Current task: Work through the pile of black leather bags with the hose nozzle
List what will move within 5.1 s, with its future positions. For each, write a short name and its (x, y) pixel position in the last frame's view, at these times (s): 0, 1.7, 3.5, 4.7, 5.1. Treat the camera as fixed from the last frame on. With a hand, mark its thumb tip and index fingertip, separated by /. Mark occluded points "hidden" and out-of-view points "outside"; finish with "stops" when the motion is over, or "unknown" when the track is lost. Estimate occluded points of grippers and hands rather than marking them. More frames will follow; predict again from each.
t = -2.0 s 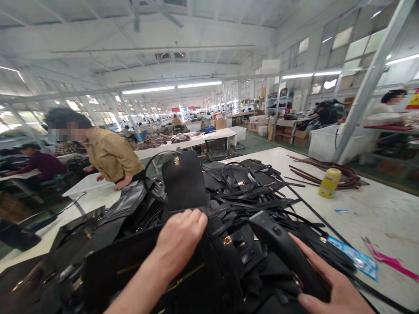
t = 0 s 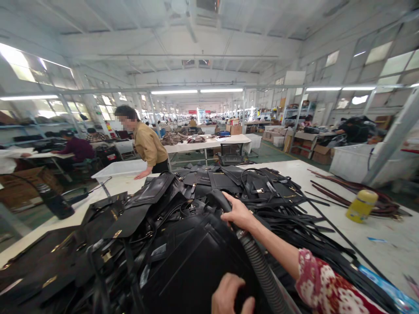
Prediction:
black hose nozzle: (221, 202) (184, 313) hidden hidden hidden
black leather bag with gold zipper: (193, 266) hidden (212, 253) (197, 247) (197, 247)
right hand: (221, 214)/(220, 205) outside/(179, 291) unknown

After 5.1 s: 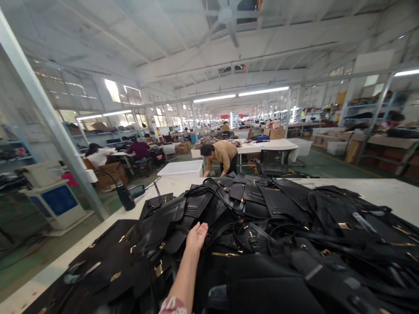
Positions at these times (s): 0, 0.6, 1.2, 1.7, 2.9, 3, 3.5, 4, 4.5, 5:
black hose nozzle: hidden (258, 246) (241, 233) (239, 243) (264, 267) (259, 269) (249, 262) (254, 249) (246, 253) (302, 239)
black leather bag with gold clasp: (191, 216) (211, 221) (208, 245) (212, 252) (215, 256) (214, 255) (213, 259) (218, 260) (222, 259) hidden
left hand: (198, 222)/(201, 222) (205, 239)/(206, 240) (223, 257)/(219, 250) (227, 260)/(228, 257) (221, 276)/(223, 263) (220, 268)/(224, 259) (223, 263)/(227, 265) (229, 248)/(228, 253) (232, 247)/(233, 249) unknown

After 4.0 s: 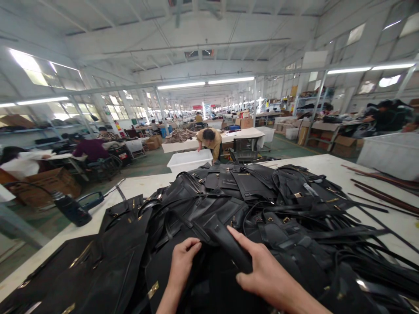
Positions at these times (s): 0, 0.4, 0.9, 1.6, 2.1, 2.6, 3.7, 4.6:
black hose nozzle: (227, 241) (218, 247) (269, 220) (328, 234) (397, 287) outside (356, 292) outside
black leather bag with gold zipper: (230, 269) (230, 269) (230, 269) (264, 282) (283, 282) (296, 313) outside (280, 286)
right hand: (246, 281)/(228, 230) (238, 283)/(221, 234) (289, 261)/(273, 211) (353, 278)/(333, 224) outside/(400, 274) outside outside/(345, 269) outside

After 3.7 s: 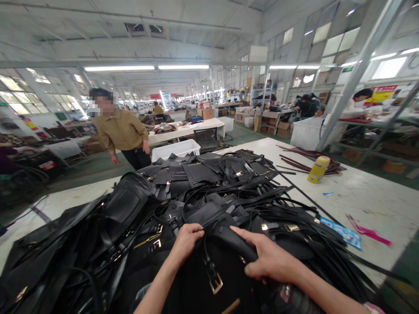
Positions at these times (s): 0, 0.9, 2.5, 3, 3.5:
black hose nozzle: (232, 241) (266, 226) hidden hidden (286, 244)
black leather bag with gold zipper: (213, 275) (216, 251) (184, 252) (278, 200) (249, 250)
left hand: (206, 235)/(206, 241) (195, 209)/(197, 209) (147, 250)/(143, 265) (222, 190)/(215, 202) (215, 228)/(218, 219)
right hand: (251, 273)/(231, 227) (289, 262)/(268, 215) unknown

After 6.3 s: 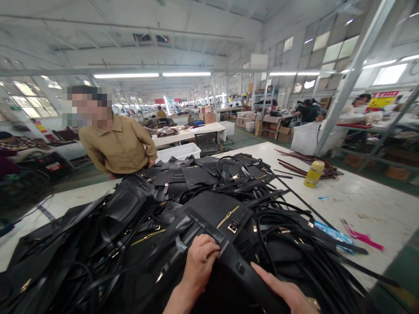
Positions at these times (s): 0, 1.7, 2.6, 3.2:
black hose nozzle: (247, 275) hidden (247, 232) (249, 214)
black leather bag with gold zipper: (203, 244) (222, 255) (225, 241) (233, 229)
left hand: (215, 249)/(220, 256) (185, 257)/(186, 261) (192, 255)/(195, 248) (228, 201)/(227, 205)

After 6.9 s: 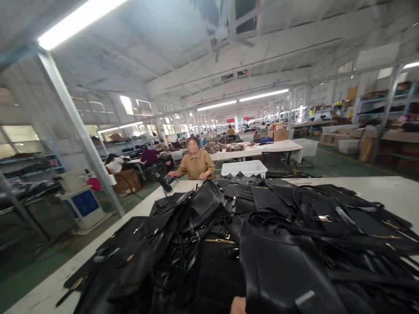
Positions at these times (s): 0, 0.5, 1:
black leather bag with gold zipper: hidden (175, 188) (190, 207)

